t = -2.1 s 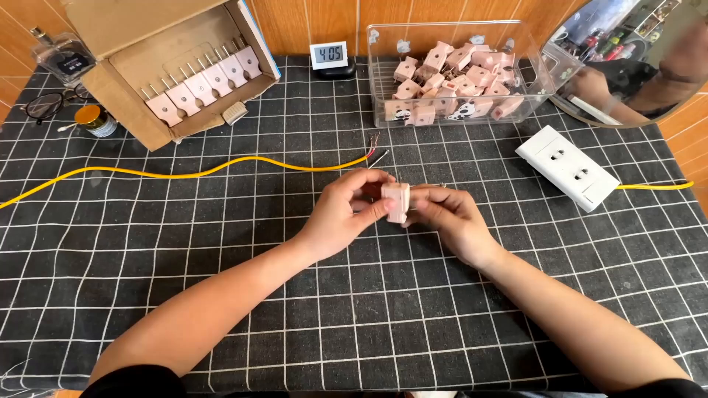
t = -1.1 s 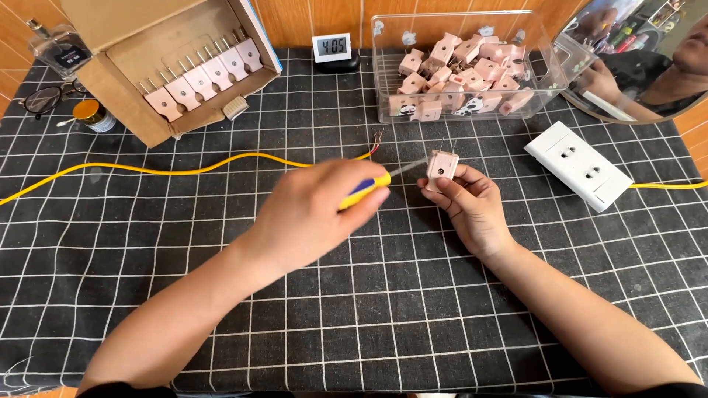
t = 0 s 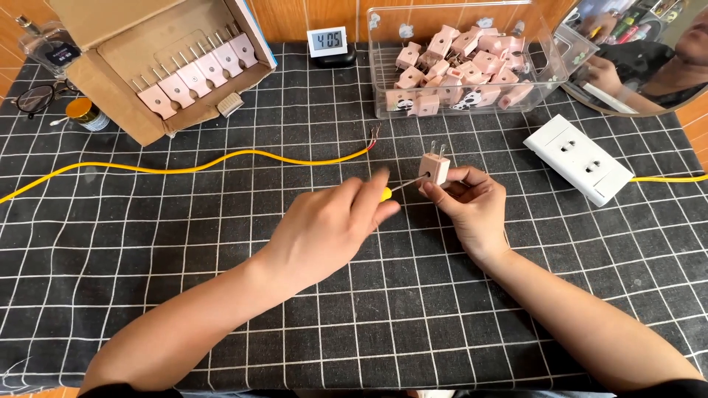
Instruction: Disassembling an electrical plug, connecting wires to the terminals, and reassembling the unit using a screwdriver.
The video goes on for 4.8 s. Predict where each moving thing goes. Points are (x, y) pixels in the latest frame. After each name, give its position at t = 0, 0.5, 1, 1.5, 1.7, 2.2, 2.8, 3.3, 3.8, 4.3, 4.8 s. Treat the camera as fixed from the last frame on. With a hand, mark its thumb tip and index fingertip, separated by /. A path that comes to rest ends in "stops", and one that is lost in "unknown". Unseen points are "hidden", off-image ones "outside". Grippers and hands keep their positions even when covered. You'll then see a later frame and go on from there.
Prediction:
pink plug: (434, 168) (436, 168) (439, 165) (442, 164) (443, 163) (442, 163) (444, 161) (442, 163) (461, 149) (460, 151) (456, 157)
yellow and blue screwdriver: (386, 193) (383, 191) (386, 182) (377, 182) (373, 181) (380, 179) (389, 175) (376, 178) (373, 172) (382, 191) (375, 179)
left hand: (390, 205)/(385, 179) (386, 202)/(379, 183) (384, 192)/(390, 177) (374, 191)/(380, 179) (367, 182)/(368, 169) (373, 187)/(384, 182) (363, 182)/(384, 175) (366, 185)/(381, 189) (378, 180)/(382, 158) (384, 199)/(383, 186) (368, 174)/(383, 180)
right hand: (423, 185)/(433, 177) (424, 183)/(435, 177) (426, 181)/(438, 175) (429, 181)/(442, 173) (431, 181)/(446, 171) (434, 183)/(449, 171) (438, 177)/(451, 168) (436, 179)/(448, 171) (455, 169)/(454, 154) (455, 170)/(458, 158) (447, 179)/(463, 162)

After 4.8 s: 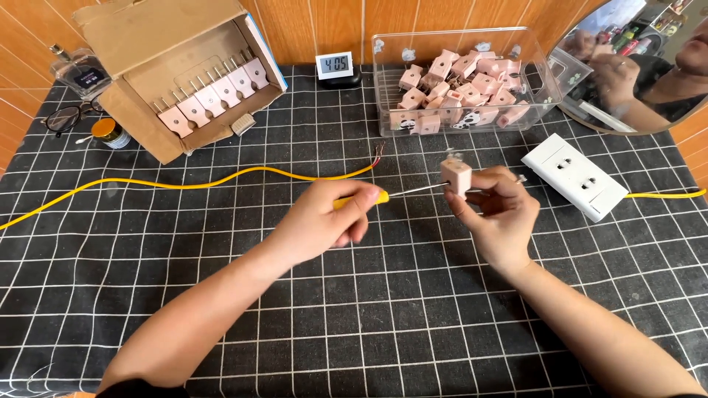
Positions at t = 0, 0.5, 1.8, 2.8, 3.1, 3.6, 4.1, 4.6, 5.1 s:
pink plug: (456, 176) (453, 176) (423, 201) (243, 55) (237, 45) (229, 29) (236, 37) stops
yellow and blue screwdriver: (379, 197) (384, 201) (378, 210) (369, 211) stops
left hand: (373, 193)/(387, 198) (378, 198)/(396, 192) (400, 227)/(402, 201) (242, 64)/(235, 59) (229, 65)/(236, 56) (234, 63)/(235, 52) (248, 71)/(277, 48) (260, 73)/(280, 52) (399, 112)/(396, 99)
right hand: (448, 197)/(463, 180) (445, 197)/(465, 179) (412, 221)/(422, 203) (406, 236)/(400, 226) (402, 236)/(398, 229) stops

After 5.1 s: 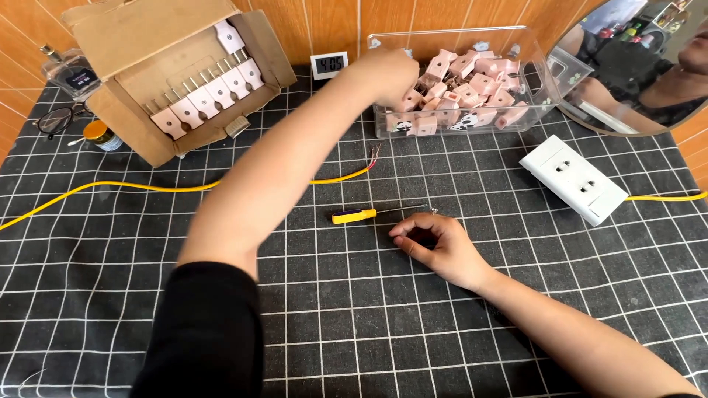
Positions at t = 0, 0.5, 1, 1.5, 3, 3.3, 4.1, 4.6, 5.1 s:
pink plug: hidden (415, 80) (412, 204) (445, 193) (449, 202) (444, 202) (439, 199) (438, 202) (435, 207)
left hand: (397, 113)/(393, 100) (408, 89)/(409, 70) (405, 227)/(405, 209) (358, 218)/(373, 202) (368, 225)/(380, 216) (367, 229)/(382, 221) (364, 215)/(373, 198) (361, 212)/(374, 195) (355, 206)/(366, 208)
right hand: (397, 241)/(391, 236) (399, 241)/(393, 235) (420, 211)/(400, 204) (455, 191)/(429, 186) (433, 219)/(434, 194) (441, 208)/(431, 192) (438, 210)/(440, 191) (432, 216)/(438, 191) (429, 220)/(435, 191)

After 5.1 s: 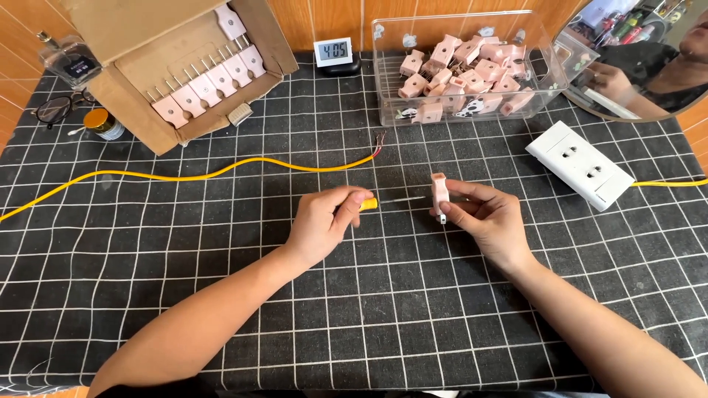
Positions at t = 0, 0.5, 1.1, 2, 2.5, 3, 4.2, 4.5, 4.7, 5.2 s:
pink plug: (440, 195) (443, 194) (442, 195) (442, 194) (441, 192) (445, 190) (456, 189) (454, 189) (454, 189) (453, 196)
left hand: (360, 194)/(371, 196) (371, 206)/(379, 183) (369, 204)/(375, 196) (367, 194)/(376, 189) (364, 197)/(372, 198) (375, 209)/(379, 186) (370, 198)/(374, 192) (372, 203)/(381, 196) stops
right hand: (435, 207)/(440, 179) (440, 204)/(443, 179) (437, 206)/(441, 180) (437, 204)/(441, 178) (437, 202)/(441, 177) (441, 201)/(442, 175) (456, 190)/(451, 182) (450, 189)/(452, 183) (450, 189)/(450, 181) (447, 200)/(443, 179)

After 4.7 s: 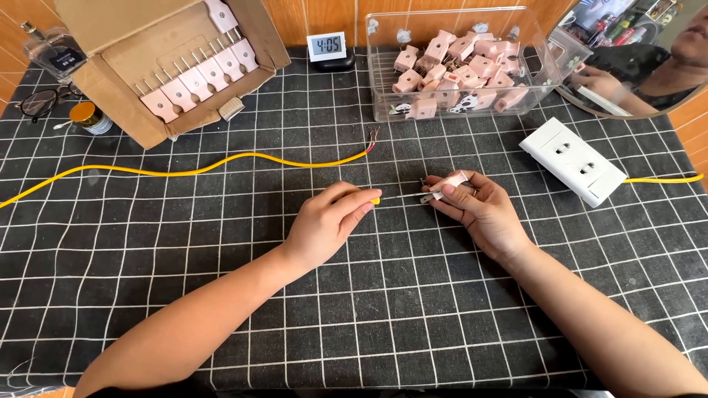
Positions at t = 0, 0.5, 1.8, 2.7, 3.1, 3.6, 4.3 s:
yellow and blue screwdriver: (374, 200) (371, 197) (365, 198) (357, 189) (351, 185) (348, 182) (355, 187)
pink plug: (449, 186) (449, 193) (458, 176) (414, 193) (408, 197) (480, 160) (492, 170)
pink plug cover half: hidden (416, 183) (412, 194) (412, 194) (408, 203) (478, 165) (487, 174)
left hand: (369, 201)/(382, 192) (367, 201)/(380, 190) (361, 198)/(372, 191) (352, 188)/(360, 181) (347, 185)/(353, 178) (344, 181)/(350, 173) (353, 186)/(358, 180)
right hand: (445, 186)/(445, 177) (443, 197)/(438, 176) (462, 180)/(467, 166) (440, 192)/(425, 180) (415, 194)/(406, 192) (479, 178)/(477, 153) (482, 184)/(493, 161)

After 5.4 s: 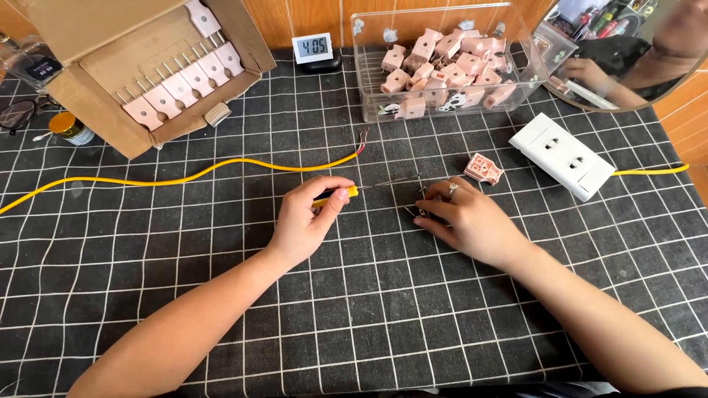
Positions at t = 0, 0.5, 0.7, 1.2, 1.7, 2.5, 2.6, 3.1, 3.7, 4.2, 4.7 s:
yellow and blue screwdriver: (350, 192) (349, 192) (352, 196) (361, 208) (363, 209) (366, 211) (365, 206) (364, 205) (362, 204) stops
metal plug prong: (414, 211) (419, 199) (428, 193) (441, 193) (437, 195) (436, 193) (438, 191) (434, 193) stops
left hand: (346, 190)/(354, 185) (346, 191)/(354, 185) (349, 194)/(356, 187) (359, 212)/(369, 196) (358, 210)/(370, 201) (360, 211)/(371, 203) (365, 211)/(374, 192) (360, 202)/(367, 198) (368, 211)/(371, 192) (368, 215)/(371, 193) (357, 199)/(365, 194)
right hand: (417, 220)/(420, 207) (424, 208)/(419, 201) (434, 197)/(432, 189) (446, 186)/(440, 182) (447, 187)/(437, 183) (438, 190)/(438, 187) stops

